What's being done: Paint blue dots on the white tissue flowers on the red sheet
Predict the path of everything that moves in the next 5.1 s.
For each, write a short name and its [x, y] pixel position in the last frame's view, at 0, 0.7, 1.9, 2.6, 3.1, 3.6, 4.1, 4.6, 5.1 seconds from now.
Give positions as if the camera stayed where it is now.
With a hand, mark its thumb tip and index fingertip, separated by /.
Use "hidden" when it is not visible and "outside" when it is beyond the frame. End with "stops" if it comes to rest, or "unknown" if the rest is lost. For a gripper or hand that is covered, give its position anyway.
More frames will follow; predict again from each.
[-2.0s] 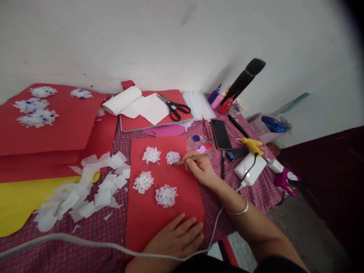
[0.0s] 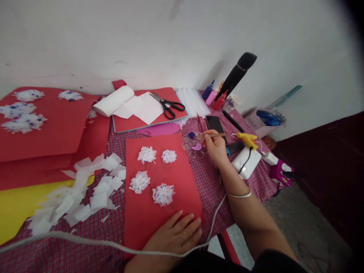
wooden-handled paintbrush: [210, 136] [190, 170] [183, 177] [182, 176] [183, 178] [183, 180] [180, 188] stops
right hand: [204, 133]/[203, 135] [186, 171]/[184, 176] [179, 177]/[177, 183] [178, 177]/[177, 183] [180, 176]/[178, 181] [178, 181]/[177, 188] [175, 192]/[173, 198] [177, 193]/[173, 199] [179, 191]/[176, 198]

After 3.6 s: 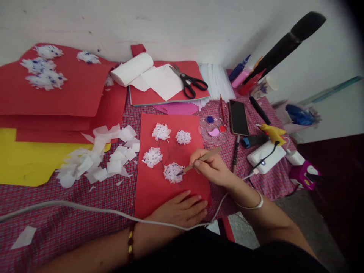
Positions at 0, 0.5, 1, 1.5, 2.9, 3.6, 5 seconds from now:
wooden-handled paintbrush: [199, 162] [195, 169] [196, 170] [198, 169] [235, 134] [197, 169] [203, 168]
right hand: [194, 162]/[192, 168] [190, 171]/[186, 176] [191, 173]/[187, 177] [193, 171]/[190, 177] [236, 128]/[229, 136] [192, 170]/[188, 178] [196, 168]/[194, 177]

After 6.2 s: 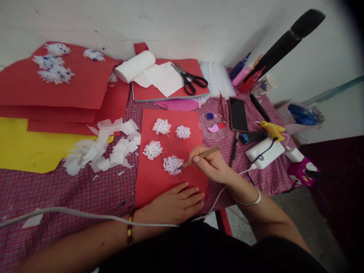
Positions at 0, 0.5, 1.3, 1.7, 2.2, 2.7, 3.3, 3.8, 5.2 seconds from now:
wooden-handled paintbrush: [200, 158] [197, 159] [206, 153] [194, 158] [213, 138] [231, 117] [198, 154] [204, 148] [198, 149]
right hand: [193, 157]/[191, 166] [191, 159]/[189, 167] [200, 152]/[198, 161] [189, 159]/[189, 168] [209, 134]/[204, 142] [225, 115]/[221, 117] [194, 155]/[193, 165] [197, 149]/[198, 159] [193, 150]/[192, 158]

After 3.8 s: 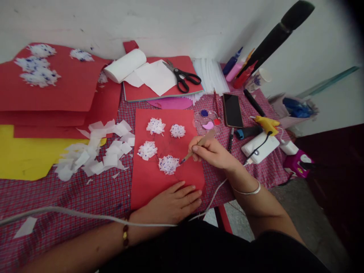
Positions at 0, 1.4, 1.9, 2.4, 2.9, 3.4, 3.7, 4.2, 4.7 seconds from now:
wooden-handled paintbrush: [197, 146] [192, 147] [235, 113] [226, 114] [191, 147] [192, 147] [195, 143] [196, 140] [202, 131]
left hand: [189, 211]/[201, 202] [189, 212]/[201, 202] [190, 211]/[200, 202] [190, 211]/[200, 202] [190, 210]/[200, 202] [189, 210]/[198, 202] [188, 211]/[199, 202] [189, 211]/[199, 202] [191, 223]/[200, 202]
right hand: [191, 147]/[193, 157] [187, 149]/[186, 157] [232, 108]/[230, 112] [224, 109]/[221, 111] [188, 144]/[187, 154] [187, 145]/[188, 155] [190, 141]/[189, 150] [190, 139]/[188, 147] [199, 129]/[189, 131]

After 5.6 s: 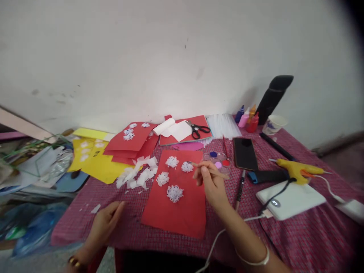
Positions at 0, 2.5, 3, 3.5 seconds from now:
wooden-handled paintbrush: [209, 170] [170, 171] [173, 170] [166, 177]
right hand: [202, 164]/[197, 167] [169, 174]/[162, 172] [172, 173]/[166, 170] [164, 179]/[158, 177]

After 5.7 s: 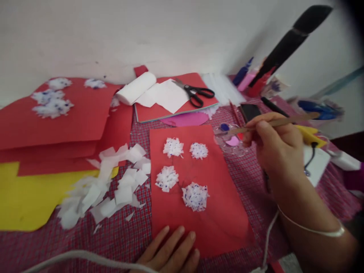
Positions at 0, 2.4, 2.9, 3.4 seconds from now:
wooden-handled paintbrush: [267, 125] [200, 173] [223, 149] [249, 125]
right hand: [253, 124]/[245, 128] [193, 176]/[185, 176] [214, 149]/[208, 149] [246, 122]/[236, 123]

